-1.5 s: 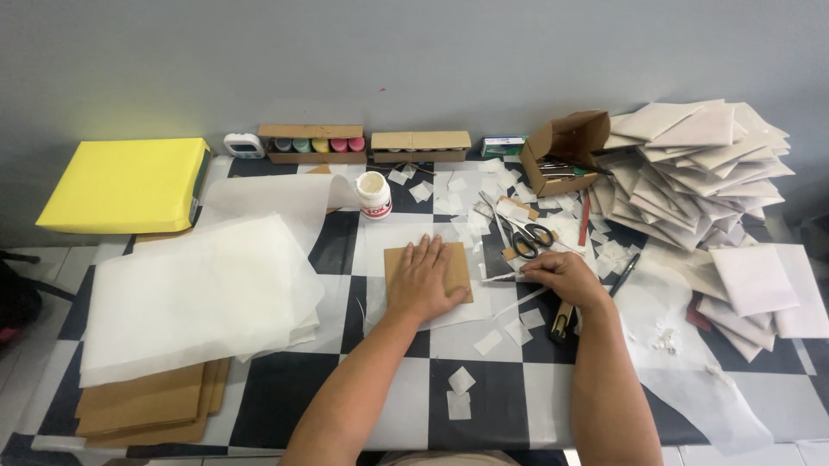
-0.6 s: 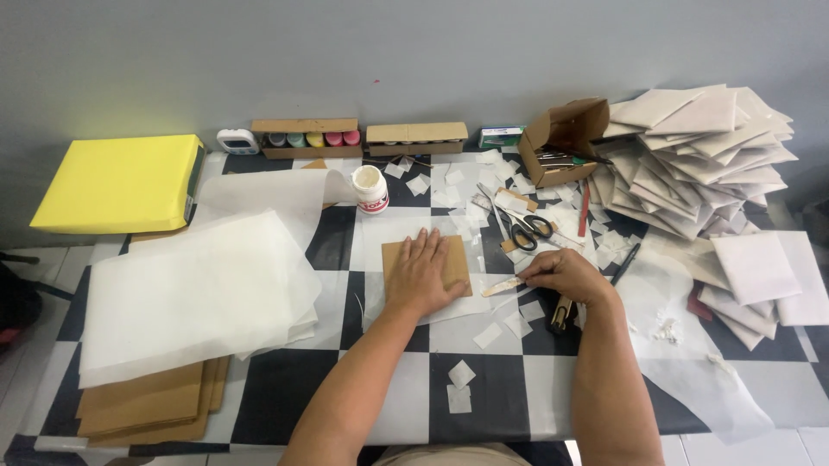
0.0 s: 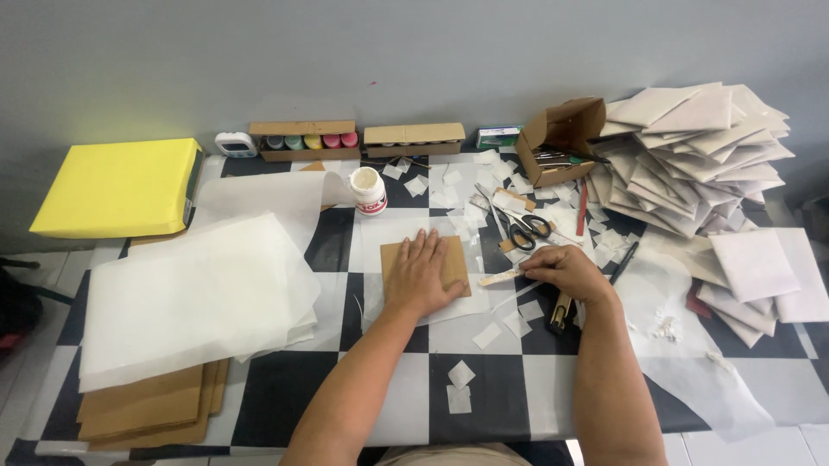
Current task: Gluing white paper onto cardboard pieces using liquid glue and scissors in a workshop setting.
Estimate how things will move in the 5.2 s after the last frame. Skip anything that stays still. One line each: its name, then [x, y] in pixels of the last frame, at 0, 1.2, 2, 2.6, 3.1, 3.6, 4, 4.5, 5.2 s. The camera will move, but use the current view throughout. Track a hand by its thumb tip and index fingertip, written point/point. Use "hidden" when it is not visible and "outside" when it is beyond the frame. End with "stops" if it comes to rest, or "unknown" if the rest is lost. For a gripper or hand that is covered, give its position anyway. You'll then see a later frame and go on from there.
flat wooden glue stick: [503, 276] [504, 276] [500, 268] [499, 263] [500, 240] [502, 239] [500, 246] [495, 250] [499, 264]
right hand: [525, 278]/[519, 267] [524, 277]/[519, 268] [522, 270]/[517, 261] [520, 266]/[518, 258] [519, 247]/[516, 237] [523, 243]/[519, 236] [520, 250]/[516, 244] [516, 252]/[511, 246] [519, 271]/[516, 262]

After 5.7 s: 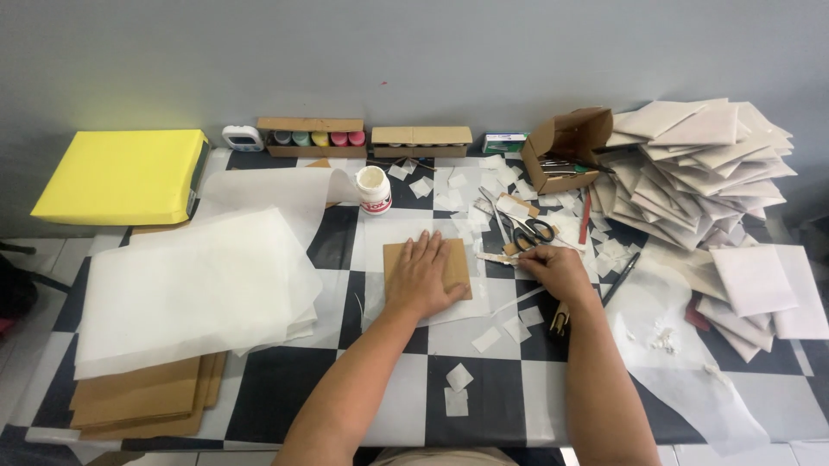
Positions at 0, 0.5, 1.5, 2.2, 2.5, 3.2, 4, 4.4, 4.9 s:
flat wooden glue stick: [500, 259] [498, 257] [486, 257] [466, 238] [459, 235] [478, 257] [470, 235] [473, 234] [464, 226]
left hand: [465, 288]/[447, 245] [466, 288]/[447, 245] [466, 283]/[445, 241] [458, 260]/[424, 231] [457, 256]/[421, 231] stops
right hand: [520, 263]/[520, 257] [519, 265]/[518, 256] [492, 280]/[489, 278] [475, 263]/[470, 261] [469, 260]/[460, 257] [498, 281]/[493, 289] [491, 250]/[485, 242] [495, 250]/[490, 242] [479, 248]/[475, 239]

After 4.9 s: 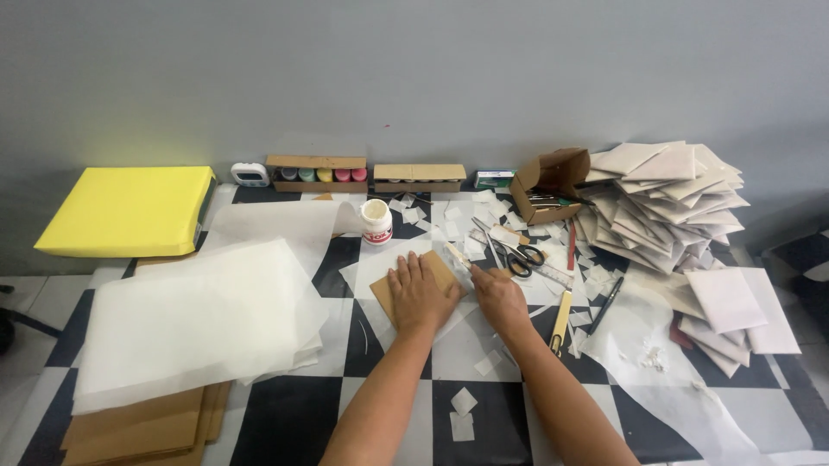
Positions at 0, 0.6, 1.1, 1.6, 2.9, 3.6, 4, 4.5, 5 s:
flat wooden glue stick: [461, 259] [464, 260] [470, 280] [485, 280] [483, 281] [490, 277] [481, 287] stops
left hand: [456, 283]/[423, 259] [456, 285]/[423, 259] [456, 285]/[422, 260] [455, 287]/[423, 259] [447, 309]/[438, 265] stops
right hand: [476, 279]/[472, 271] [476, 277]/[473, 270] [490, 304]/[482, 299] [507, 300]/[502, 291] [507, 290]/[500, 282] stops

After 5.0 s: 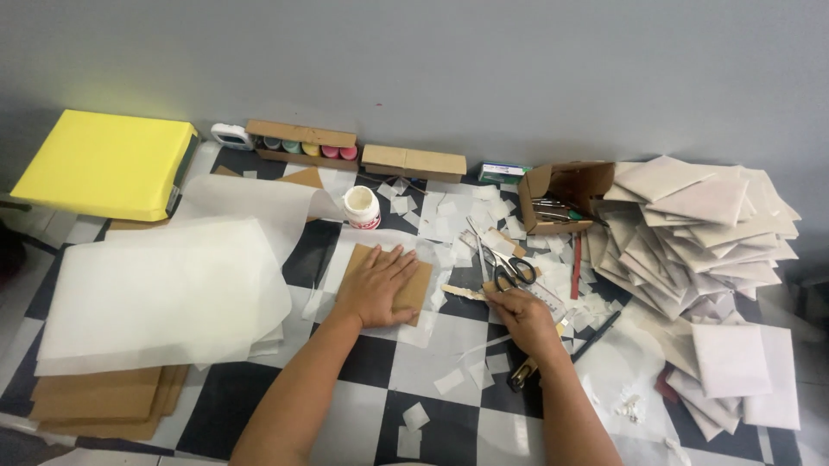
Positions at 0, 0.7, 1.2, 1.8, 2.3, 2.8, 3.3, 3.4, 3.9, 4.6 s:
flat wooden glue stick: [465, 294] [456, 311] [461, 299] [461, 304] [459, 279] [462, 273] [453, 270] [453, 268] [463, 282] [447, 256]
left hand: [416, 316]/[420, 263] [417, 315]/[419, 263] [418, 316]/[420, 263] [418, 316]/[420, 263] [434, 286]/[401, 251] stops
right hand: [494, 305]/[484, 295] [485, 313]/[474, 305] [489, 306]/[480, 298] [488, 309]/[479, 301] [473, 302]/[470, 291] [476, 297]/[475, 286] [466, 294]/[465, 291] [465, 293]/[464, 294] [479, 305]/[476, 297] [455, 278]/[452, 272]

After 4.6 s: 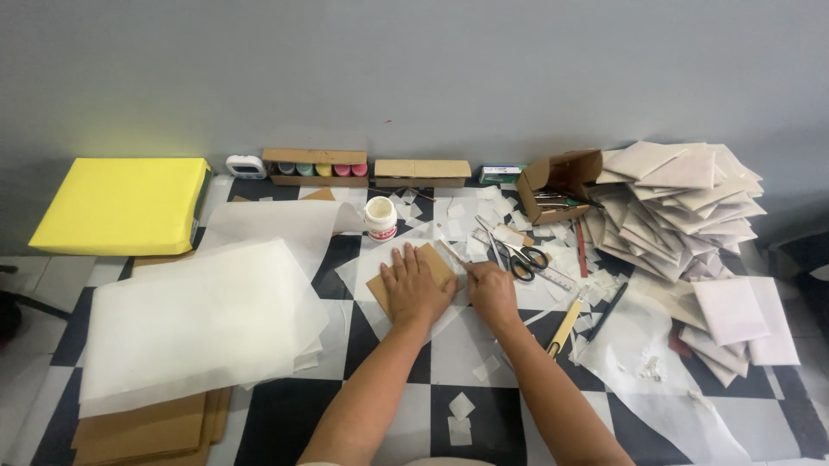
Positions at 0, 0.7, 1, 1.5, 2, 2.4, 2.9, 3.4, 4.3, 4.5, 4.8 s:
flat wooden glue stick: [457, 256] [458, 260] [454, 256] [459, 257] [460, 252] [439, 215] [387, 204] [367, 209] stops
left hand: [453, 277]/[418, 250] [454, 278]/[418, 251] [453, 277]/[417, 250] [452, 277]/[417, 251] [453, 277]/[419, 250] [452, 293]/[431, 250] [453, 296]/[429, 251] [451, 290]/[432, 250] [455, 308]/[439, 257] stops
right hand: [471, 273]/[466, 269] [477, 282]/[471, 278] [472, 276]/[470, 279] [477, 279]/[473, 276] [476, 265]/[471, 259] [459, 236]/[459, 225] [401, 204]/[391, 197] [484, 244]/[483, 246] [477, 258]/[479, 252] [469, 266]/[470, 253] [468, 277]/[455, 264]

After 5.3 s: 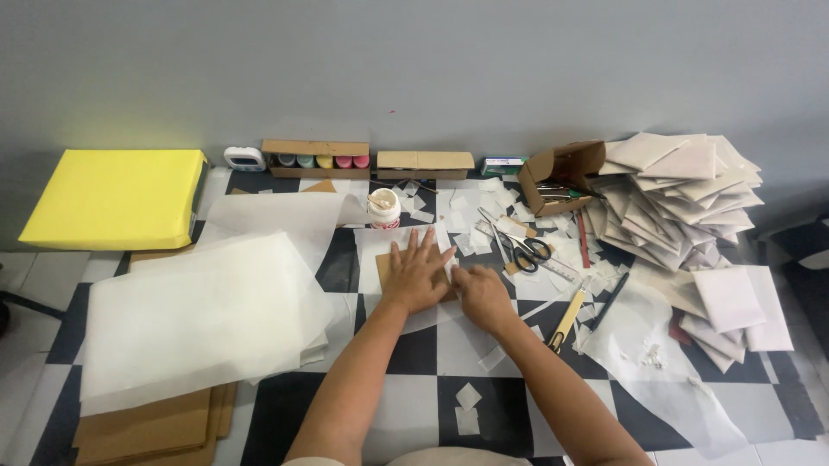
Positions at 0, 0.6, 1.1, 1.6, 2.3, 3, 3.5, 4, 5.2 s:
left hand: [445, 284]/[457, 248] [444, 266]/[448, 257] [452, 281]/[443, 253] [456, 289]/[441, 250] [456, 291]/[439, 244] stops
right hand: [459, 282]/[456, 283] [463, 284]/[456, 277] [460, 292]/[457, 286] [472, 279]/[465, 280] [461, 274]/[458, 257] [459, 294]/[451, 269] [462, 312]/[457, 270] [448, 261]/[444, 242] [459, 282]/[449, 269]

